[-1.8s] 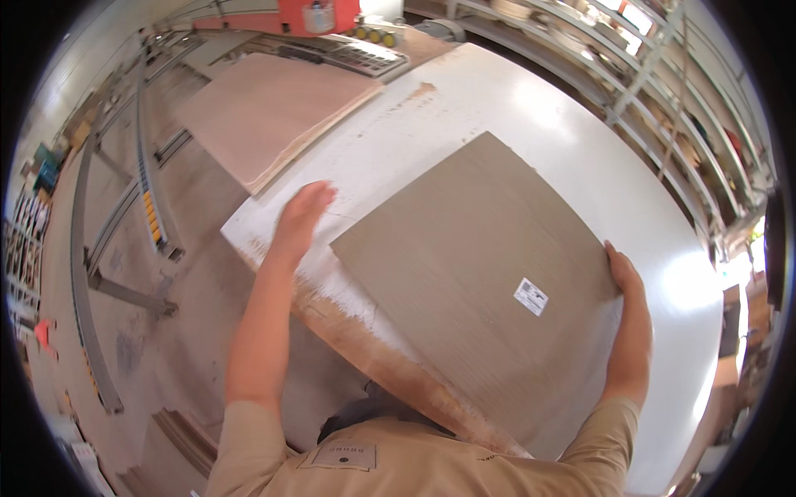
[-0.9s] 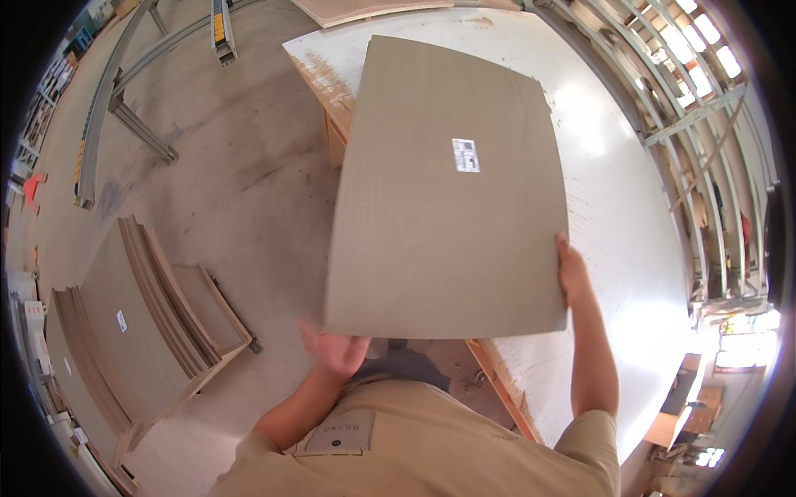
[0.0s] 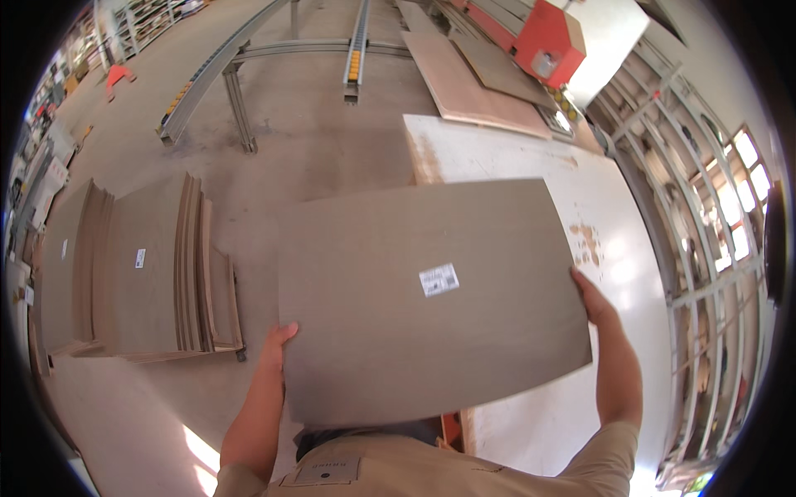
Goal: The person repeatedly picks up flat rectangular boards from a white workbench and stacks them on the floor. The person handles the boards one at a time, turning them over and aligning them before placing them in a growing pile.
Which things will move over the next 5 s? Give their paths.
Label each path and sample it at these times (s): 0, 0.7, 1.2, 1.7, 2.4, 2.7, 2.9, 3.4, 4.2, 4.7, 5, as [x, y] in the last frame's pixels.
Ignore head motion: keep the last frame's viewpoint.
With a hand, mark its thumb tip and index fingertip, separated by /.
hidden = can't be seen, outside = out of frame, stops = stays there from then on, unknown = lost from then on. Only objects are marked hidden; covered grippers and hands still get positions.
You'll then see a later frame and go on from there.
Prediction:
stack of grey-brown labelled boards: [429, 296] [350, 269] [231, 313] [211, 302] [187, 295] [196, 307] [198, 312] [195, 312] [114, 259] stops
left hand: [291, 323]/[302, 319] [217, 355]/[213, 339] [181, 441]/[187, 435] [171, 416]/[183, 413] [169, 413]/[183, 416] [165, 415]/[180, 408] [152, 416]/[162, 404] [145, 407]/[158, 400] [239, 390]/[249, 383] [245, 385]/[251, 383] [255, 301]/[259, 303]
right hand: [571, 267]/[562, 268] [484, 182]/[470, 187] [208, 177]/[216, 187] [155, 191]/[162, 199] [144, 177]/[148, 178] [189, 172]/[183, 169] [227, 173]/[228, 184] [212, 175]/[208, 187] [251, 308]/[256, 315] [258, 357]/[261, 361] [411, 218]/[409, 196]

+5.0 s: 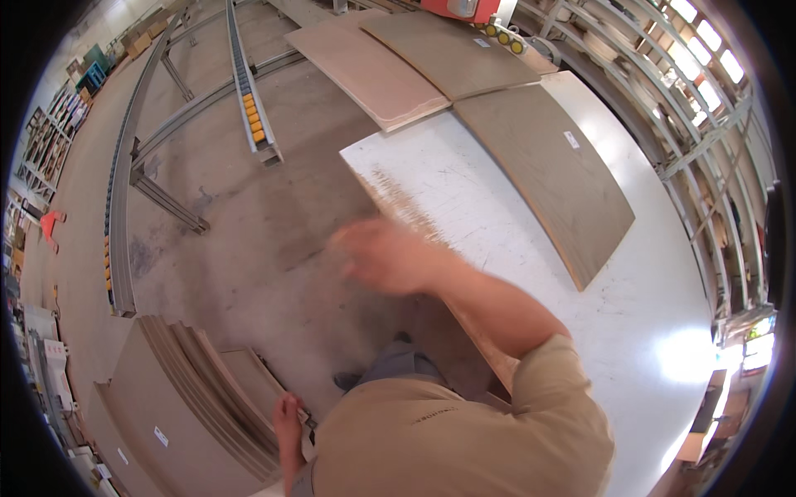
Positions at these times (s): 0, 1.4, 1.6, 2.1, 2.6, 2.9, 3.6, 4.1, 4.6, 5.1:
grey-brown wood-grain board: [547, 174] [547, 174] [547, 174] [547, 174] [464, 214] hidden hidden hidden hidden hidden
grey-brown wood-grain board: [448, 52] [395, 49] [416, 71] [503, 156] [512, 160] [518, 172] [514, 154] stops
grey-brown wood-grain board: hidden outside outside outside outside outside [364, 18] [385, 19] [434, 59] [508, 116]
left hand: [292, 398]/[296, 395] [368, 186]/[364, 167] [370, 191]/[367, 171] [405, 124]/[401, 103] [442, 142]/[438, 124] [449, 167]/[442, 142] [377, 67]/[371, 56] [390, 104]/[404, 92] [371, 53]/[365, 56] [419, 112]/[410, 116]
right hand: [375, 276]/[361, 255] [421, 127]/[430, 101] [460, 179]/[468, 148] [543, 284]/[564, 251] [602, 262]/[615, 278] [603, 267]/[615, 286] [449, 113]/[469, 116] [423, 93]/[440, 104] [499, 173]/[522, 185] [589, 289]/[602, 291]

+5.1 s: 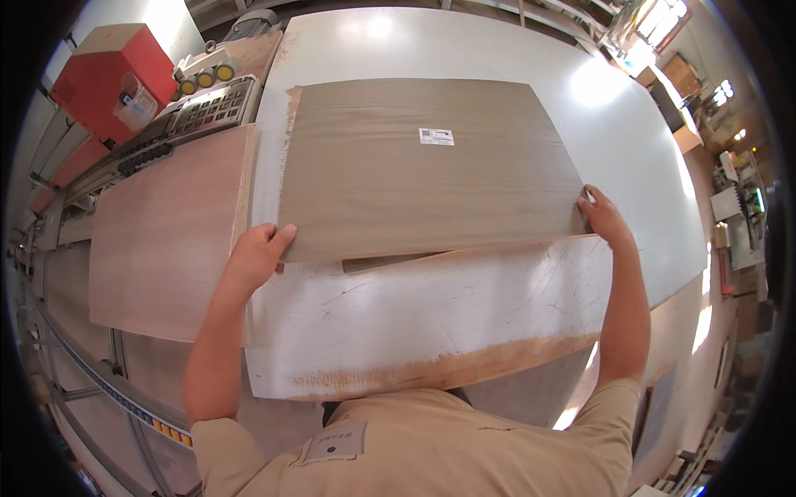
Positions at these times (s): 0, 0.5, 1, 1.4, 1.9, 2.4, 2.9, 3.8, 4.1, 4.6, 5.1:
grey-brown wood-grain board: [429, 168] [457, 158] [459, 189] [511, 206] [506, 195] [506, 195] [506, 195] [506, 195] [506, 195] [506, 195] hidden
grey-brown wood-grain board: hidden hidden [58, 240] [58, 240] [58, 240] [86, 228] [87, 240] [180, 201] [247, 219] [503, 269] [587, 227]
left hand: [285, 228]/[278, 237] [343, 196]/[325, 176] [384, 225]/[357, 191] [412, 220]/[383, 183] [154, 224]/[131, 222] [140, 213]/[127, 213] [203, 218]/[181, 207] [172, 221]/[154, 223] [152, 215]/[163, 217] [269, 245]/[276, 250] [390, 214]/[368, 185]
right hand: [580, 198]/[583, 182] [567, 162]/[574, 166] [597, 202]/[602, 205] [618, 229]/[633, 224] [444, 187]/[444, 147] [323, 197]/[316, 161] [284, 168]/[298, 147] [361, 172]/[361, 175] [467, 208]/[463, 200] [602, 262]/[596, 248] [612, 248]/[612, 234]

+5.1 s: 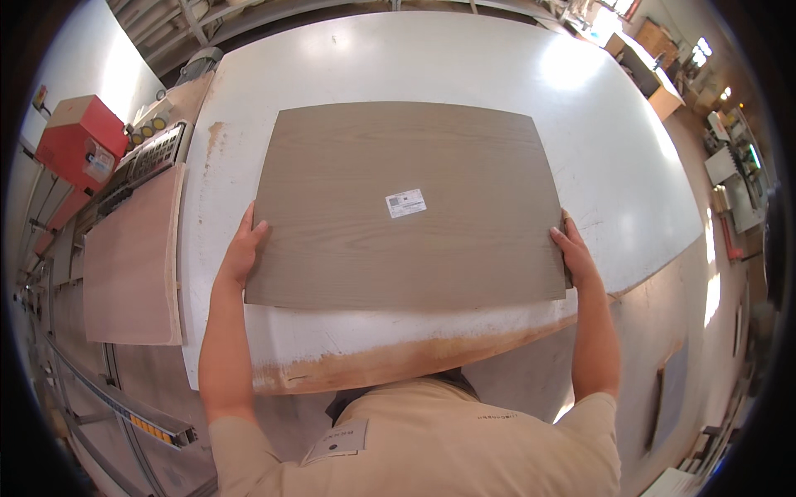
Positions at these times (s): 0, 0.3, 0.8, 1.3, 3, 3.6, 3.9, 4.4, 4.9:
grey-brown wood-grain board: [405, 205] [427, 195] [400, 208] [408, 221] [398, 374] outside outside outside outside
left hand: [272, 227]/[261, 203] [287, 237]/[274, 208] [294, 313]/[268, 310] [340, 245]/[297, 242] [388, 433]/[373, 417] outside/[411, 486] outside outside outside
right hand: [554, 227]/[559, 211] [556, 225]/[554, 210] [475, 98]/[485, 110] [514, 130]/[523, 143] [497, 155]/[494, 159] [317, 228]/[313, 236] [229, 472]/[230, 463] outside outside

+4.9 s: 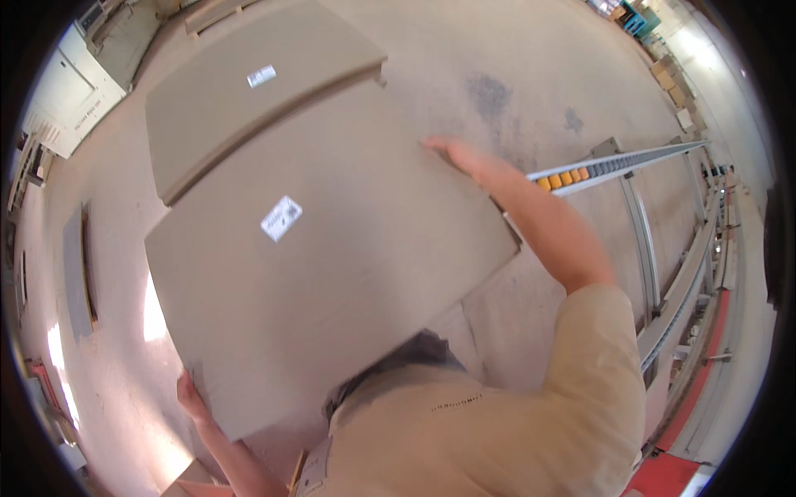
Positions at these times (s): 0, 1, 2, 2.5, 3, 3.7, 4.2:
grey-brown wood-grain board: [323, 255] [319, 230] [294, 234] [290, 232] [353, 234] stops
left hand: [184, 367]/[197, 351] [179, 328]/[199, 317] [170, 309]/[186, 299] [169, 279]/[188, 269] [157, 314]/[180, 293] [329, 250]/[329, 228] [458, 490]/[471, 464]
right hand: [421, 141]/[413, 150] [446, 252]/[444, 253] [428, 285]/[427, 287] [409, 280]/[408, 282] [359, 257]/[362, 254] outside outside

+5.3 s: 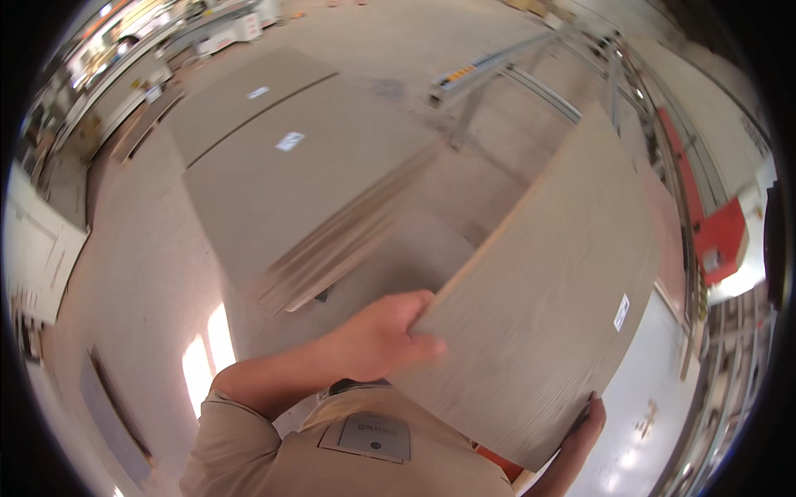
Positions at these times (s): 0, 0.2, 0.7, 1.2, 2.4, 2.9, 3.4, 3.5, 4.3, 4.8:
grey-brown wood-grain board: [547, 304] [341, 223] [206, 156] [193, 124] [267, 85] hidden hidden hidden hidden hidden
narrow grey-brown wood strip: hidden hidden hidden hidden [671, 367] [671, 367] [671, 367] [671, 367] [655, 375] [616, 394]
narrow grey-brown wood strip: hidden hidden hidden hidden hidden hidden [717, 270] [717, 270] [687, 334] [698, 321]
left hand: [436, 346]/[435, 323] [187, 269]/[205, 248] [114, 187]/[134, 178] [137, 138]/[138, 137] unknown
right hand: [595, 396]/[587, 386] [508, 295]/[503, 281] [293, 153]/[319, 151] [198, 150]/[207, 150] [484, 390]/[498, 369] [551, 403]/[561, 392] [651, 328]/[652, 323] [665, 336]/[670, 332] [646, 399]/[660, 401] [613, 413]/[632, 417]

